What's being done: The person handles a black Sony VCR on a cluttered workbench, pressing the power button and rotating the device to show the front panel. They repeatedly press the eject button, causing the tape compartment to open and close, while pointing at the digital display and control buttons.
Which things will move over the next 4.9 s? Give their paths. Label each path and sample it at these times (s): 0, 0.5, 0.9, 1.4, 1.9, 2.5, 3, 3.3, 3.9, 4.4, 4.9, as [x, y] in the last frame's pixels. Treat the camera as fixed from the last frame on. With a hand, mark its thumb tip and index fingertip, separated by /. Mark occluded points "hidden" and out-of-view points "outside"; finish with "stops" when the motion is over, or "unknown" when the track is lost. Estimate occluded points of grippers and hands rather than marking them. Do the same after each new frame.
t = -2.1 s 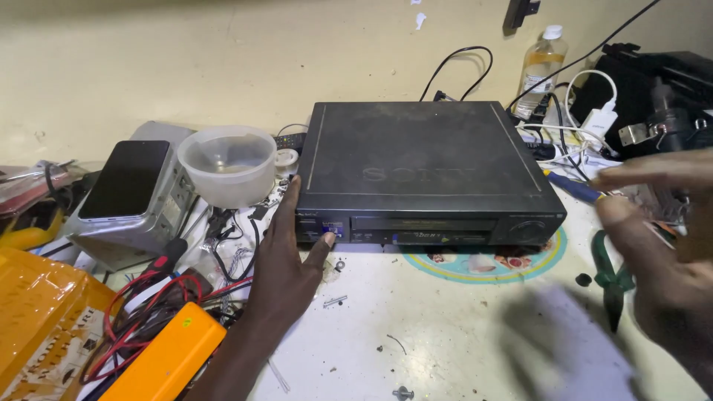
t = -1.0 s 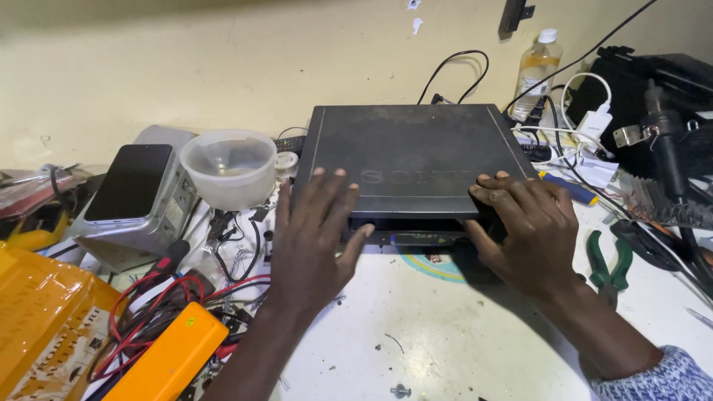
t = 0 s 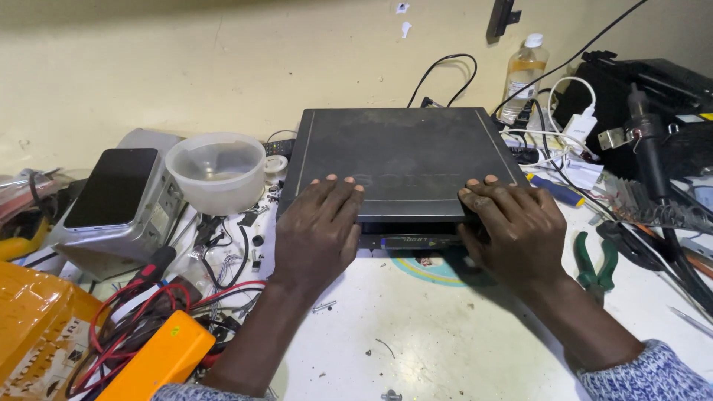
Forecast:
black Sony VCR: [403, 178] [408, 177] [421, 172] [434, 159] [439, 139] [442, 136] [440, 143] stops
left hand: [354, 211]/[364, 190] [288, 194]/[280, 196] [311, 199]/[283, 182] [338, 227]/[265, 157] [362, 197]/[294, 102] [363, 202]/[304, 107] [364, 204]/[306, 111] [363, 204]/[307, 110] [355, 208]/[308, 115] [358, 207]/[310, 119] [356, 210]/[310, 121]
right hand: [458, 216]/[464, 197] [493, 225]/[524, 193] [540, 196]/[556, 174] [511, 206]/[569, 114] [513, 175]/[555, 95] [393, 192]/[382, 159] [387, 187]/[384, 163] [385, 183]/[384, 153] [522, 151]/[600, 89] [518, 150]/[603, 94] [548, 145]/[591, 102]

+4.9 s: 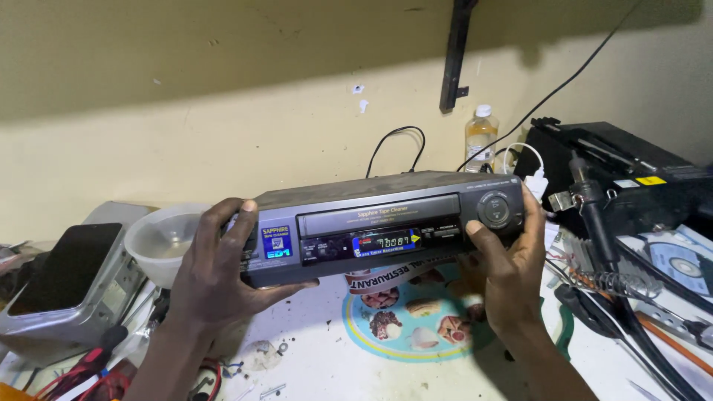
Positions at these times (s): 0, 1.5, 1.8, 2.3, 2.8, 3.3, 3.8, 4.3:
left hand: [307, 286]/[252, 209] [306, 288]/[253, 212] [307, 287]/[254, 213] [306, 287]/[254, 213] [309, 287]/[255, 214] [310, 287]/[252, 213] [274, 283]/[210, 224] [246, 264]/[233, 223]
right hand: [477, 226]/[519, 183] [465, 233]/[513, 187] [460, 233]/[513, 188] [465, 235]/[513, 187] [482, 231]/[514, 189] [457, 244]/[519, 183] [435, 259]/[481, 191] [435, 259]/[485, 196]

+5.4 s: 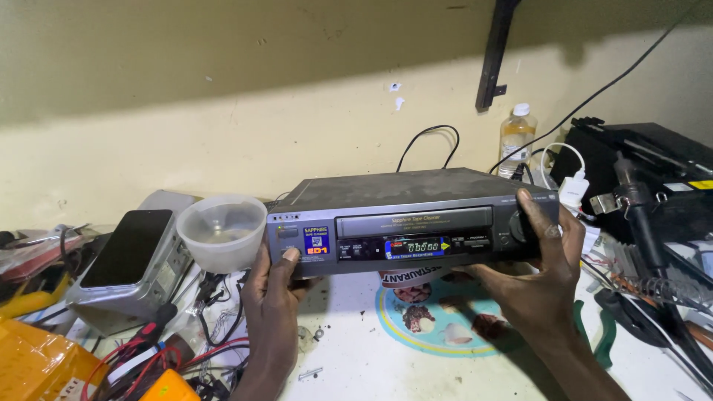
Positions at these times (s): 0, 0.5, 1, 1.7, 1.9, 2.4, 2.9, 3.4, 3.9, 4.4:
left hand: [290, 253]/[286, 220] [291, 252]/[284, 221] [292, 252]/[284, 223] [290, 253]/[282, 222] [290, 251]/[284, 223] [346, 275]/[313, 247] [401, 267]/[373, 229] [398, 265]/[378, 236] [513, 316]/[511, 289] [492, 334]/[509, 300]
right hand: [467, 259]/[524, 198] [465, 258]/[522, 197] [466, 259]/[523, 198] [466, 259]/[523, 200] [466, 260]/[522, 199] [468, 259]/[523, 199] [469, 262]/[524, 200] [468, 265]/[524, 203] [476, 264]/[546, 199] [469, 267]/[549, 197]

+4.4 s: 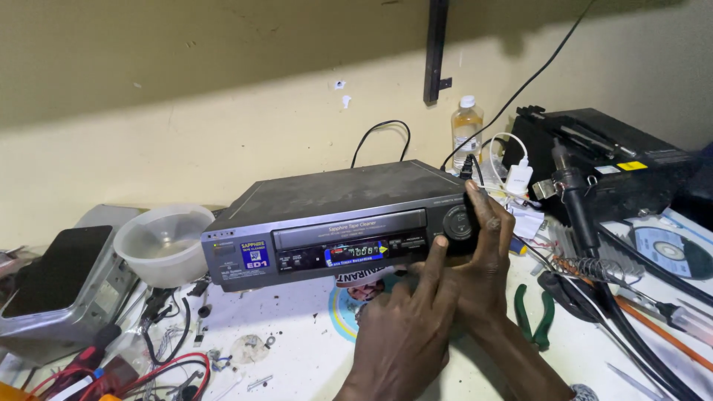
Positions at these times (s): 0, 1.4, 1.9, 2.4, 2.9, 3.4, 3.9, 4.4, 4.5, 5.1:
left hand: [433, 325]/[446, 291] [444, 313]/[448, 257] [439, 317]/[448, 262] [442, 328]/[448, 265] [439, 333]/[448, 263] [460, 323]/[467, 242] [453, 300]/[464, 223] [456, 304]/[466, 229] [461, 310]/[470, 232] [468, 295]/[481, 243]
right hand: [411, 262]/[475, 189] [410, 262]/[476, 190] [412, 262]/[475, 189] [411, 264]/[469, 192] [413, 267]/[469, 193] [420, 252]/[491, 187] [444, 238]/[488, 187] [455, 233]/[485, 184] [471, 227]/[486, 180] [468, 232]/[483, 189]

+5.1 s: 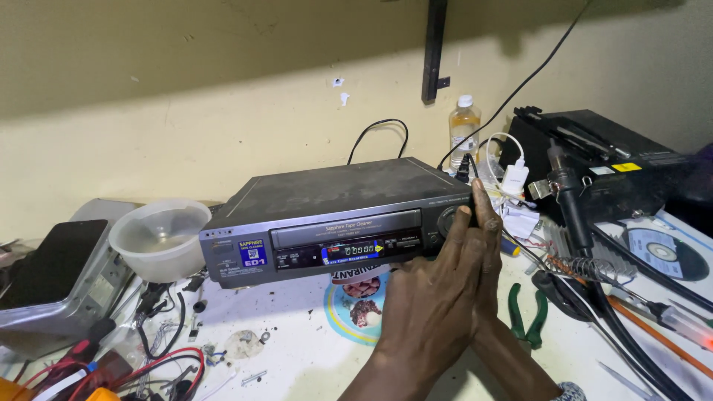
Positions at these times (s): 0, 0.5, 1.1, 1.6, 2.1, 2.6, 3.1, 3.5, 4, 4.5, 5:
left hand: [460, 292]/[474, 240] [460, 303]/[464, 246] [413, 312]/[410, 273] [394, 313]/[404, 274] [395, 312]/[399, 268] [393, 314]/[399, 267] [393, 317]/[399, 270] [425, 343]/[435, 330] [415, 338]/[427, 299] [398, 322]/[401, 270] [402, 325]/[397, 268]
right hand: [462, 229]/[477, 187] [481, 223]/[476, 183] [405, 258]/[471, 186] [410, 260]/[469, 188] [411, 262]/[464, 189] [412, 263]/[464, 190] [411, 261]/[463, 191] [407, 263]/[464, 188] [403, 260]/[463, 190] [412, 263]/[461, 191] [407, 262]/[457, 193]

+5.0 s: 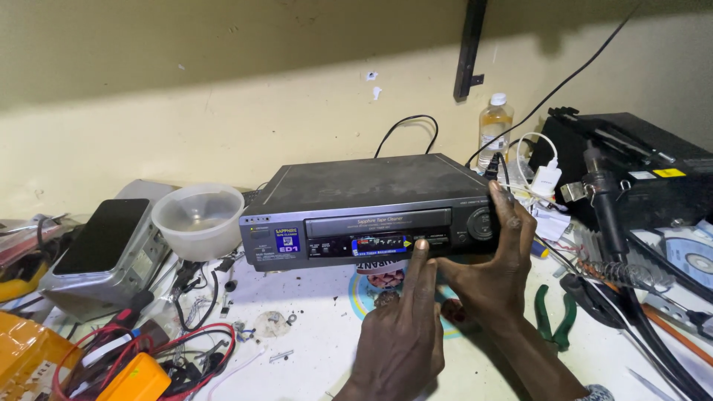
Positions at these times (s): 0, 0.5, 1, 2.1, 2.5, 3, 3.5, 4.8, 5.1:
left hand: [430, 316]/[429, 260] [428, 313]/[432, 263] [427, 311]/[431, 262] [426, 314]/[432, 261] [425, 313]/[438, 267] [420, 307]/[428, 265] [411, 307]/[424, 259] [414, 312]/[428, 268] [419, 313]/[429, 268]

